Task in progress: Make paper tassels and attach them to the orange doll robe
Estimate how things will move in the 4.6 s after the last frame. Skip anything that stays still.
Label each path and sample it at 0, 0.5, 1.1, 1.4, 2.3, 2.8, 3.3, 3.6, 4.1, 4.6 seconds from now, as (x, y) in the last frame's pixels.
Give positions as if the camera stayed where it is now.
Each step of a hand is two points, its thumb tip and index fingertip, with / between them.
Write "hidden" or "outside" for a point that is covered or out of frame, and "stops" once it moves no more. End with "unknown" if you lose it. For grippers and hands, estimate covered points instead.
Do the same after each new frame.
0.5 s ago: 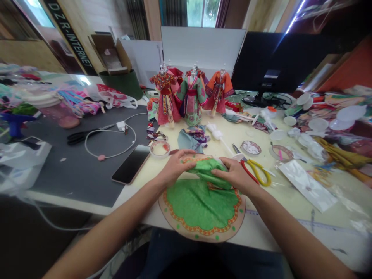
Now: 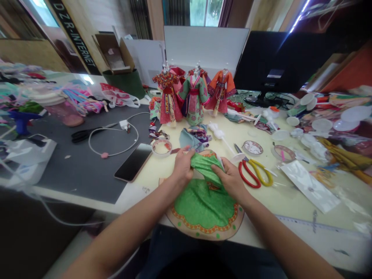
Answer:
green round fabric with orange border: (205, 198) (204, 199) (203, 194) (203, 195) (201, 194) (200, 193) (202, 187) (200, 184) (205, 180) (206, 181)
white plastic doll stand: (228, 147) (228, 147) (228, 147) (228, 147) (228, 147) (228, 147) (228, 138) stops
left hand: (195, 148)/(190, 145) (199, 149)/(195, 142) (191, 142)/(184, 133) (207, 160)/(212, 157) (215, 154)/(220, 150) (219, 167)/(222, 160) (225, 155)/(221, 147) (214, 145)/(216, 141) (178, 189)/(183, 184) (143, 165)/(133, 151)
right hand: (212, 165)/(209, 160) (209, 174)/(207, 171) (222, 151)/(222, 141) (228, 185)/(222, 181) (231, 216)/(225, 212) (242, 160)/(236, 155) (242, 146)/(236, 140) (227, 183)/(222, 180) (227, 184)/(222, 183) (229, 182)/(226, 178)

